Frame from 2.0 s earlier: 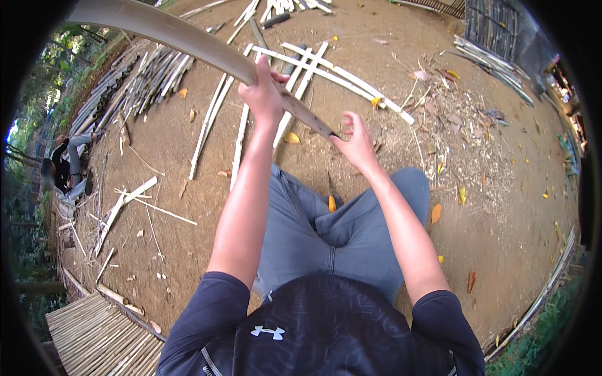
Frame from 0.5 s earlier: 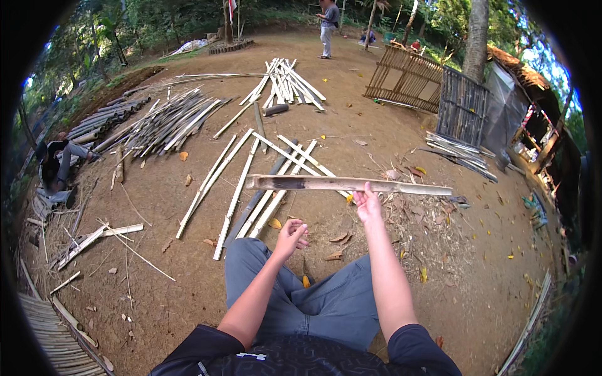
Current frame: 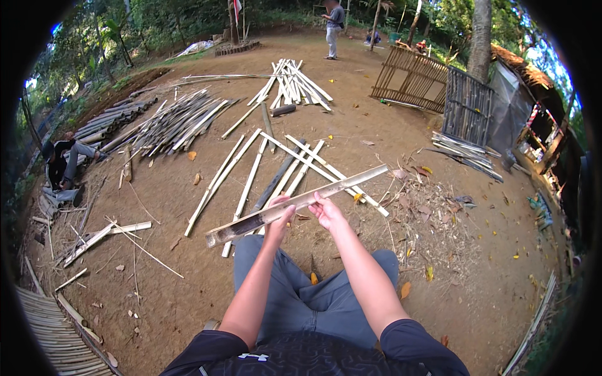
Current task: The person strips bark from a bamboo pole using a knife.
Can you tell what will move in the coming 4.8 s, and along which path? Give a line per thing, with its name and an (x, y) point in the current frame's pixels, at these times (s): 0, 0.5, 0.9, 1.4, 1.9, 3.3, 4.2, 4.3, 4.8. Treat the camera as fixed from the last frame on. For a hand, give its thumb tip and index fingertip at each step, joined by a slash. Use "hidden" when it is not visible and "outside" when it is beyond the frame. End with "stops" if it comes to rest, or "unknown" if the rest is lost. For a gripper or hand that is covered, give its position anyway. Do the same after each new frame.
split bamboo strip with dark patch: (299, 202) (273, 204) (280, 206) (285, 205) (273, 192) (266, 165) (283, 152) stops
knife with yellow handle: (313, 274) (313, 274) (313, 274) (312, 260) (313, 267) (335, 250) stops
left hand: (295, 207)/(287, 198) (267, 194)/(274, 200) (272, 197)/(276, 200) (285, 195)/(282, 195) (272, 174)/(270, 176) (264, 137)/(266, 154) (283, 126)/(287, 144) stops
right hand: (316, 192)/(314, 195) (299, 196)/(293, 201) (308, 245)/(320, 242) (306, 269)/(316, 265) (311, 273)/(320, 268) (339, 246)/(339, 250) stops

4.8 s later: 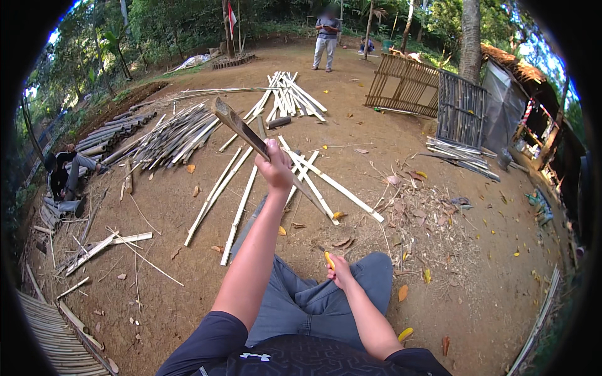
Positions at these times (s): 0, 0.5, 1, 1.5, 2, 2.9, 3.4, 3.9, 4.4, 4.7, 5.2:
split bamboo strip with dark patch: (273, 160) (280, 167) (268, 165) (248, 181) (242, 195) (241, 197) (249, 191) (252, 191) (258, 184) (262, 183) (255, 184)
knife with yellow handle: (326, 256) (326, 256) (335, 252) (338, 251) (335, 253) (330, 228) (326, 219) (315, 215) (319, 214) (322, 215) (313, 216)
left hand: (270, 138)/(276, 155) (276, 145)/(282, 160) (257, 142)/(266, 159) (232, 157)/(243, 172) (229, 177)/(235, 189) (226, 179)/(232, 191) (238, 174)/(242, 186) (252, 173)/(253, 187) (258, 168)/(258, 182) (262, 167)/(261, 181) (255, 169)/(255, 182)
right hand: (330, 254)/(330, 257) (331, 254)/(331, 258) (331, 255)/(330, 260) (333, 255)/(332, 258) (329, 258)/(331, 259) (330, 236)/(331, 236) (329, 225)/(331, 223) (320, 218)/(324, 217) (323, 218)/(327, 219) (326, 217)/(330, 219) (320, 220)/(324, 221)

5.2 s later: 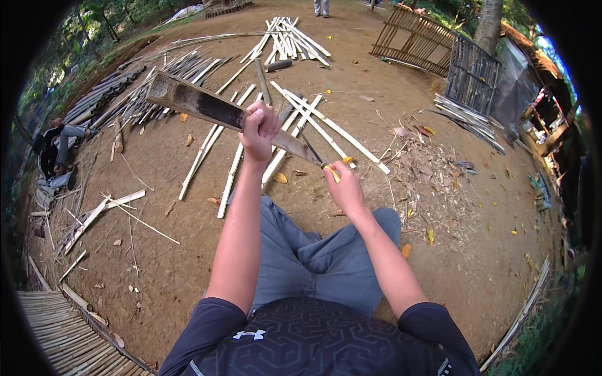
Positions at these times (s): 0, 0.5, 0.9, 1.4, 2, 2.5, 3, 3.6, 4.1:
split bamboo strip with dark patch: (259, 128) (255, 129) (255, 132) (244, 139) (246, 144) (245, 144) (239, 152) (238, 150) (237, 146)
knife with yellow handle: (324, 164) (322, 163) (328, 169) (308, 169) (314, 170) (317, 168) (302, 166) (315, 161) (309, 164)
left hand: (259, 109)/(258, 125) (257, 109)/(256, 124) (246, 111)/(246, 125) (219, 118)/(221, 129) (210, 127)/(211, 138) (212, 125)/(214, 136) (207, 134)/(210, 144) (211, 133)/(215, 143) (213, 129)/(216, 140)
right hand: (330, 170)/(334, 171) (331, 168)/(334, 167) (328, 172)/(331, 173) (309, 173)/(312, 173) (311, 172)/(314, 172) (313, 174)/(314, 174) (310, 170)/(310, 170) (315, 165)/(316, 165) (312, 169)/(316, 168)

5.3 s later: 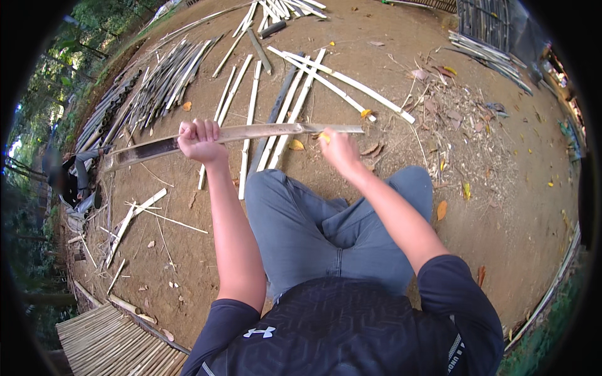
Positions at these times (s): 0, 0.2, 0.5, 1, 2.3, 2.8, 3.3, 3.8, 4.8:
split bamboo strip with dark patch: (232, 133) (230, 134) (236, 127) (242, 116) (251, 105) (248, 106) (246, 97) (239, 105) (243, 96)
knife with yellow handle: (320, 135) (311, 135) (342, 131) (340, 129) (345, 128) (337, 128) (362, 128) (362, 129) (372, 133)
left hand: (188, 130)/(193, 139) (188, 127)/(193, 136) (191, 120)/(196, 129) (191, 108)/(195, 119) (197, 89)/(199, 99) (195, 93)/(198, 103) (198, 84)/(200, 95) (194, 90)/(198, 101) (199, 83)/(203, 95)
right hand: (323, 137)/(324, 134) (322, 140)/(325, 138) (339, 133)/(341, 134) (336, 131)/(338, 131) (347, 129)/(347, 131) (344, 131)/(343, 132) (363, 131)/(365, 131) (362, 131)/(365, 130) (372, 135)/(375, 136)

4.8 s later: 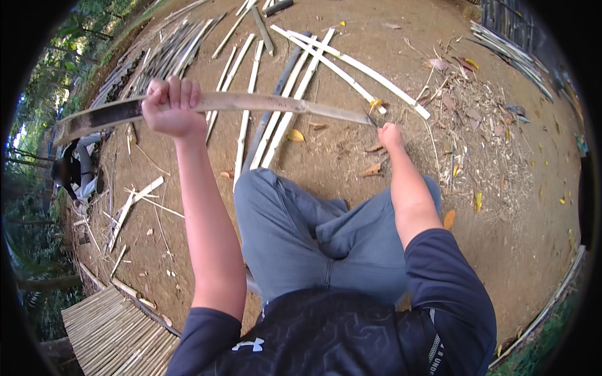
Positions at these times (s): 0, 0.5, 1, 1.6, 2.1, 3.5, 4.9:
split bamboo strip with dark patch: (213, 101) (210, 105) (213, 106) (214, 103) (217, 107) (214, 117) (224, 113)
knife with yellow handle: (378, 127) (362, 121) (380, 126) (329, 134) (329, 136) (318, 135) (349, 135)
left hand: (159, 92)/(166, 105) (156, 93)/(161, 106) (155, 98)/(160, 109) (164, 88)/(171, 103) (164, 95)/(170, 109) (156, 112)/(160, 126) (157, 107)/(165, 120)
right hand: (379, 129)/(382, 130) (363, 123)/(365, 122) (376, 133)/(379, 134) (335, 142)/(335, 146) (334, 136)/(334, 145) (326, 138)/(327, 146) (348, 143)/(348, 150)

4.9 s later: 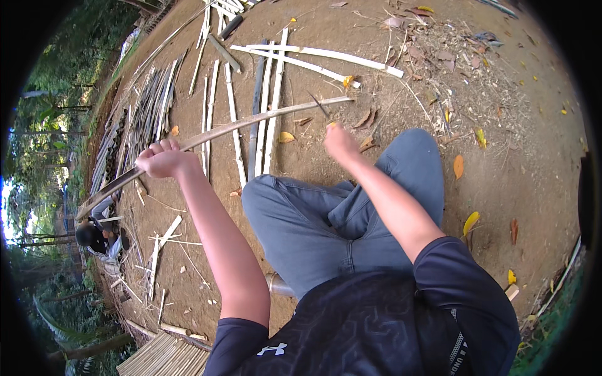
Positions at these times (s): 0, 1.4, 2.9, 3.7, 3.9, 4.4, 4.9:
split bamboo strip with dark patch: (202, 138) (231, 54) (227, 143) (233, 117) (233, 115) (231, 126) (225, 143)
knife with yellow handle: (328, 118) (340, 108) (324, 150) (332, 141) (333, 148) (330, 149) (323, 153)
left hand: (145, 153)/(154, 161) (268, 45)/(219, 35) (250, 128)/(244, 141) (259, 109)/(254, 122) (259, 109)/(256, 123) (261, 116)/(257, 129) (250, 125)/(246, 139)
right hand: (329, 126)/(333, 133) (340, 111)/(340, 124) (331, 165)/(336, 156) (337, 150)/(340, 137) (338, 154)/(340, 143) (337, 159)/(341, 148) (328, 165)/(334, 159)

